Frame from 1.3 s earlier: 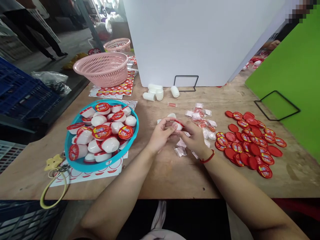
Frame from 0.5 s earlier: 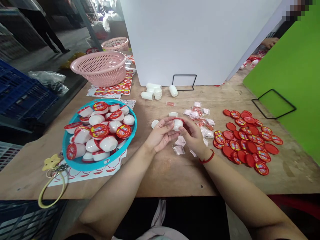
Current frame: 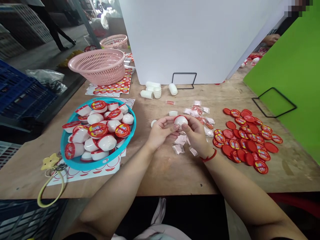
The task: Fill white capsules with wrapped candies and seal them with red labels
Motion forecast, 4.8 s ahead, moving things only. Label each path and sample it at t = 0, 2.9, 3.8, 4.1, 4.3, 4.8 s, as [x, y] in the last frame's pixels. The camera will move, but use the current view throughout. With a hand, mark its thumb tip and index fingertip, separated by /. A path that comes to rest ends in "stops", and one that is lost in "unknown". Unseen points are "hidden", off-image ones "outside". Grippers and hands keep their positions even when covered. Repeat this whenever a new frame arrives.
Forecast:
white capsule cup: [154, 123] [158, 123] [161, 124] [163, 126] [163, 126] [166, 127]
red wrapped candy: hidden hidden hidden hidden [194, 113] [169, 123]
left hand: [181, 126]/[177, 118] [161, 130]/[169, 124] [160, 131]/[167, 120] [163, 132]/[168, 122] [164, 132]/[166, 121] [174, 134]/[175, 124]
right hand: [181, 124]/[180, 118] [194, 97]/[194, 93] [190, 107]/[189, 108] [187, 112]/[187, 112] [195, 108]/[193, 106] [172, 126]/[169, 123]

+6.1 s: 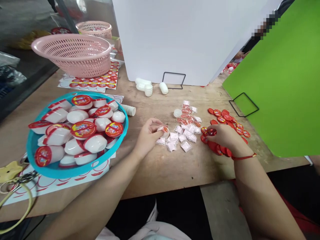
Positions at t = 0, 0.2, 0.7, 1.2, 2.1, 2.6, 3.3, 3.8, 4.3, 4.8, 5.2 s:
white capsule cup: [164, 132] [164, 131] [162, 125] [166, 127] [165, 124] [166, 127] [165, 131] [112, 111] hidden hidden hidden
red labelled lid: [211, 132] [197, 133] [162, 122] [168, 123] [165, 127] [166, 128] [168, 129] [116, 105] hidden hidden hidden
white capsule cup: [178, 113] [178, 113] [178, 113] [178, 113] [178, 113] [178, 113] [178, 113] [178, 113] [178, 113] [174, 115] [159, 125]
stack of white capsule cups: [129, 110] [129, 110] [129, 110] [129, 110] [129, 110] [129, 110] [129, 110] [129, 109] [130, 108] [130, 107] [142, 114]
left hand: [167, 130]/[161, 125] [168, 131]/[165, 126] [162, 126]/[163, 118] [166, 126]/[165, 120] [167, 122]/[164, 123] [168, 128]/[163, 124] [172, 132]/[168, 126] unknown
right hand: [207, 136]/[208, 132] [186, 134]/[182, 124] [166, 126]/[158, 117] [164, 132]/[170, 133] [164, 127]/[165, 129] [162, 131]/[170, 134] [165, 136]/[172, 137] [110, 123]/[124, 117] [103, 101]/[104, 91] [172, 119]/[172, 111] [159, 132]/[154, 121]

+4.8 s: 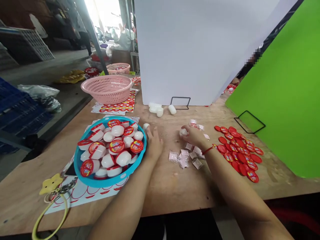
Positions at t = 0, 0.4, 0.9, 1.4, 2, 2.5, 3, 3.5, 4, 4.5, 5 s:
white capsule cup: [183, 133] [171, 142] [172, 136] [176, 134] [180, 137] [185, 144] stops
stack of white capsule cups: [146, 127] [156, 133] [170, 138] [175, 134] [173, 139] [168, 135] [173, 141] [166, 137] [172, 142] [163, 136] [171, 141]
white capsule cup: hidden hidden hidden hidden hidden hidden hidden hidden hidden [171, 142] [178, 139]
left hand: [160, 140]/[157, 128] [156, 137]/[159, 129] [168, 134]/[166, 130] [161, 129]/[163, 126] [179, 143]/[178, 132] [172, 135]/[168, 130] [169, 132]/[169, 140] [171, 133]/[166, 133] [169, 132]/[169, 141] [161, 130]/[162, 133] [167, 131]/[169, 139]
right hand: [181, 137]/[182, 129] [171, 149]/[166, 139] [167, 145]/[167, 132] [173, 139]/[175, 130] [178, 139]/[175, 132] [178, 134]/[176, 133] [172, 143]/[169, 135] [183, 134]/[183, 129] [173, 147]/[171, 138] [168, 147]/[170, 135] [170, 145]/[170, 137]

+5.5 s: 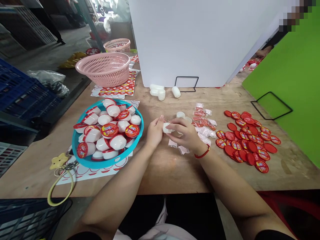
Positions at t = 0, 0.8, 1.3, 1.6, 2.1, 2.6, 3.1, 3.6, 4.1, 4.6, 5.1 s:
white capsule cup: hidden hidden [157, 116] [159, 117] [163, 118] [165, 120] [162, 119] [166, 117] [176, 124] stops
red wrapped candy: hidden hidden hidden hidden hidden hidden hidden [201, 126] [178, 122] [199, 111] [175, 123]
left hand: [164, 114]/[166, 125] [161, 115]/[165, 125] [156, 113]/[156, 109] [160, 115]/[159, 111] [163, 117]/[162, 112] [168, 120]/[165, 113] [163, 117]/[162, 113] [169, 121]/[164, 113] [183, 131]/[180, 117] [178, 130]/[180, 121] [181, 129]/[179, 117]
right hand: [169, 133]/[166, 130] [174, 131]/[174, 127] [165, 143]/[163, 138] [189, 120]/[186, 117] [194, 124]/[194, 124] [199, 130]/[202, 133] [202, 132]/[196, 130] [202, 125]/[201, 126] [183, 123]/[181, 126] [199, 110]/[202, 111] [181, 124]/[178, 125]

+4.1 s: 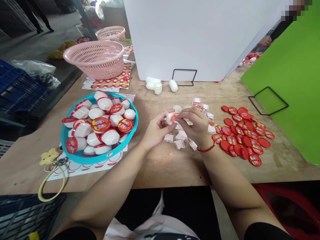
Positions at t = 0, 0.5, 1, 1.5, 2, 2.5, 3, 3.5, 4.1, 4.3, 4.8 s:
white capsule cup: [171, 118] [169, 121] [170, 119] [167, 118] [166, 122] [164, 124] [163, 124] [167, 123] [172, 123] [169, 125] [167, 125]
red wrapped candy: [173, 117] [196, 105] [171, 118] [168, 116] [168, 120] [166, 125] hidden hidden hidden hidden hidden
red labelled lid: hidden hidden hidden hidden [221, 127] [208, 132] [164, 121] [168, 120] [172, 117] [170, 122] [169, 121]
left hand: [178, 125]/[176, 111] [173, 125]/[176, 115] [177, 124]/[175, 111] [170, 118]/[169, 111] [169, 120]/[165, 114] [170, 123]/[161, 113] [167, 120]/[161, 115] [167, 123]/[167, 115] [172, 122]/[170, 117] [173, 128]/[169, 121] [173, 128]/[170, 121]
right hand: [178, 117]/[177, 120] [195, 104]/[199, 105] [177, 118]/[174, 120] [175, 122]/[172, 122] [217, 130]/[216, 125] [208, 138]/[205, 132] [165, 131]/[160, 119] [165, 129]/[165, 119] [168, 129]/[172, 123] [167, 131]/[173, 128] [169, 129]/[172, 130]

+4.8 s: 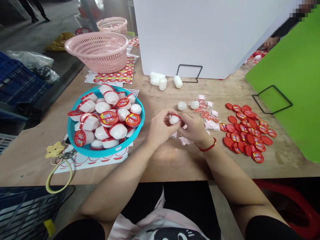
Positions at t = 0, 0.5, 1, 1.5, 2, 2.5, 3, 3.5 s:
white capsule cup: [174, 120] [178, 115] [177, 118] [180, 121] [179, 121] [177, 115] [180, 114] [178, 121]
red labelled lid: [177, 117] [177, 115] [177, 113] [180, 116] [178, 116] [177, 109] [180, 109] [179, 116]
left hand: [180, 124]/[177, 116] [182, 116]/[173, 117] [182, 118]/[177, 124] [183, 131]/[177, 121] [179, 127]/[178, 121] [183, 124]/[174, 113] [184, 124]/[175, 111] [182, 120]/[175, 119]
right hand: [176, 124]/[179, 126] [183, 113]/[177, 117] [180, 117]/[173, 116] [182, 124]/[182, 116] [183, 118]/[180, 115] [184, 120]/[178, 110] [184, 118]/[181, 109] [176, 126]/[174, 116]

